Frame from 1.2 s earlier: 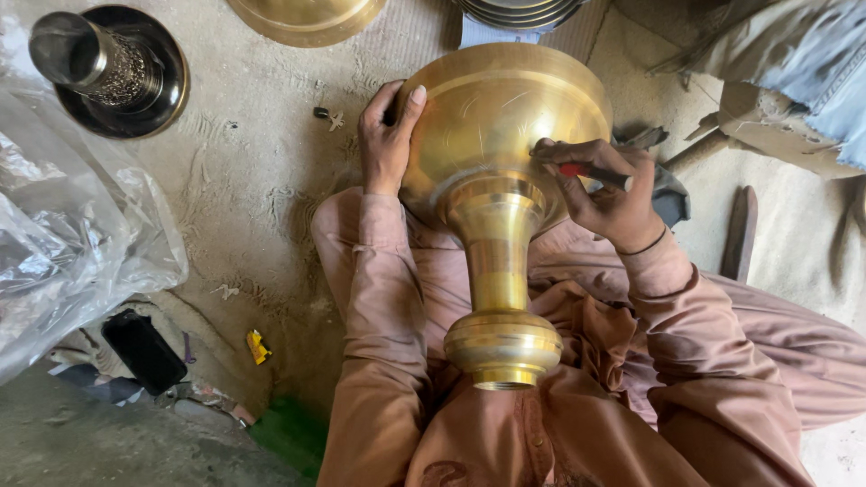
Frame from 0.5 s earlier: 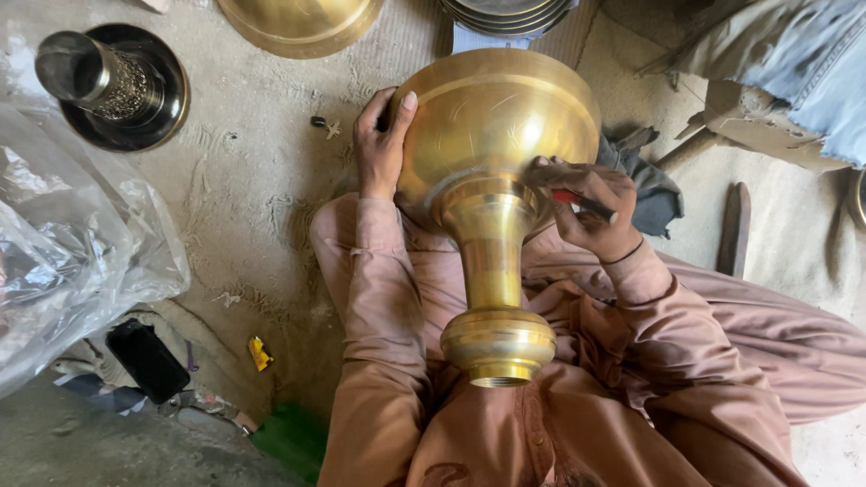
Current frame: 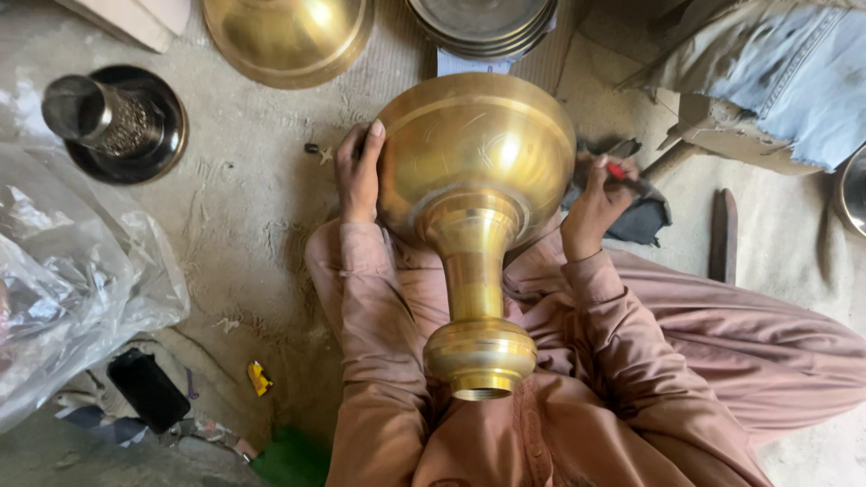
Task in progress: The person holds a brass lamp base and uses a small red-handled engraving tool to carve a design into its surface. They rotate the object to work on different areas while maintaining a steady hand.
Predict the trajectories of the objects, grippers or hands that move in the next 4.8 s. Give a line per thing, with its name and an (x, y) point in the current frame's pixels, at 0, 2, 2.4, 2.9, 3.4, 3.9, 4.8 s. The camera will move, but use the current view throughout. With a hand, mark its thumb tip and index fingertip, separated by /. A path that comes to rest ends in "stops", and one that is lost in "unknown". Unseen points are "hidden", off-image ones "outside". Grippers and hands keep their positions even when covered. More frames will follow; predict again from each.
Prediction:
red-handled engraving tool: (620, 173) (531, 200) (529, 204) (520, 213) (518, 211) (560, 183) (547, 169)
left hand: (377, 126)/(385, 136) (403, 125)/(399, 130) (402, 124)/(398, 130) (401, 123)/(399, 128) stops
right hand: (607, 147)/(605, 152) (509, 180)/(518, 186) (503, 185)/(512, 187) (497, 204)/(507, 202) (493, 212)/(499, 202) (528, 178)/(530, 163) (521, 171)/(528, 163)

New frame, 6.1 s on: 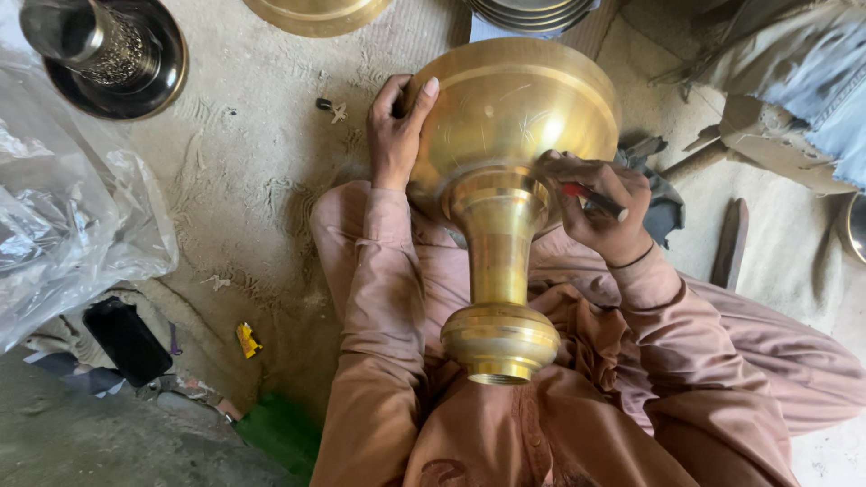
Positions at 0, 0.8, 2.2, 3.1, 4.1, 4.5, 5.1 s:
brass lamp base: (503, 176) (490, 183) (505, 215) (503, 225) stops
red-handled engraving tool: (583, 193) (621, 175) (653, 191) (570, 215) (551, 226) (605, 188) (594, 170)
left hand: (433, 85)/(426, 92) (416, 85)/(410, 73) (462, 121)/(437, 104) (467, 141)/(435, 119) stops
right hand: (557, 178)/(565, 172) (624, 138)/(611, 143) (627, 164)/(638, 170) (552, 186)/(559, 196) (525, 209)/(541, 217) (574, 182)/(582, 170) (561, 180)/(567, 171)

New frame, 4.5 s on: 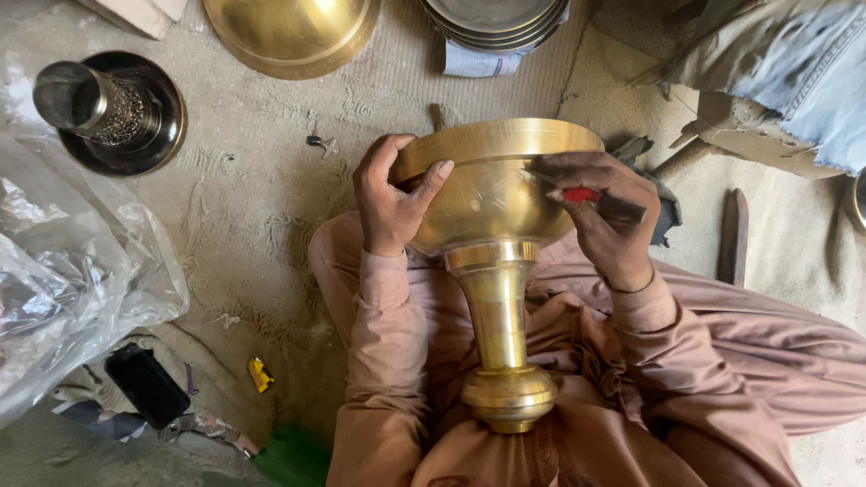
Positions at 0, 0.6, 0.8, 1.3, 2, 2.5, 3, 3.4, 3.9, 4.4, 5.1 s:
red-handled engraving tool: (586, 196) (574, 180) (574, 174) (576, 173) (593, 187) (631, 134) (582, 218) (567, 224) (557, 233) (588, 208) (581, 181)
left hand: (449, 163)/(420, 145) (446, 162)/(418, 147) (446, 162)/(417, 145) (444, 162)/(417, 145) (437, 161)/(416, 146) (401, 183)/(390, 165) (459, 169)/(427, 152) (455, 174)/(423, 154) stops
right hand: (555, 193)/(562, 181) (543, 193)/(547, 183) (543, 189)/(547, 177) (553, 189)/(552, 176) (565, 198)/(567, 189) (607, 122)/(613, 122) (556, 192)/(570, 198) (545, 198)/(555, 211) (529, 209)/(540, 220) (559, 194)/(568, 191) (552, 196)/(560, 182)

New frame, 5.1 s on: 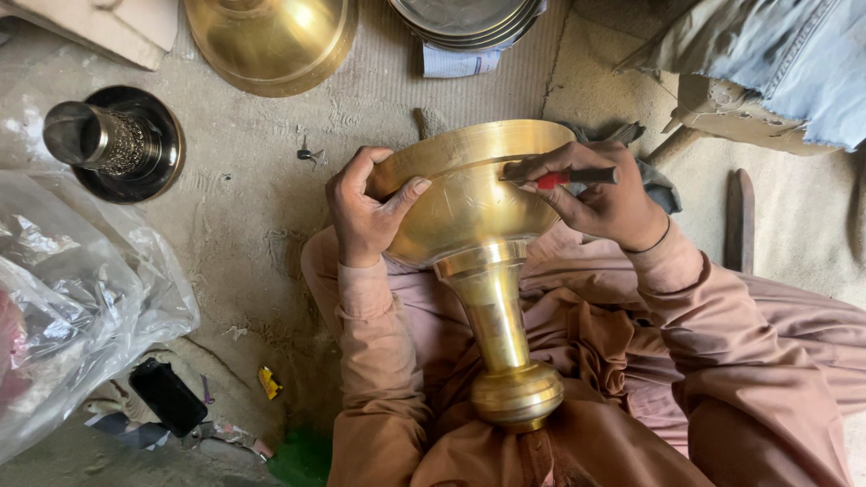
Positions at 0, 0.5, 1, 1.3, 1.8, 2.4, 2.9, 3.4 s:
red-handled engraving tool: (559, 177) (558, 172) (565, 174) (569, 174) (573, 176) (591, 214) (536, 226) (531, 232)
right hand: (531, 194)/(538, 180) (534, 190)/(532, 175) (541, 192)/(541, 179) (538, 189)/(543, 179) (552, 192)/(555, 185) (557, 204)/(568, 199) (506, 204)/(517, 211) (499, 212)/(515, 221)

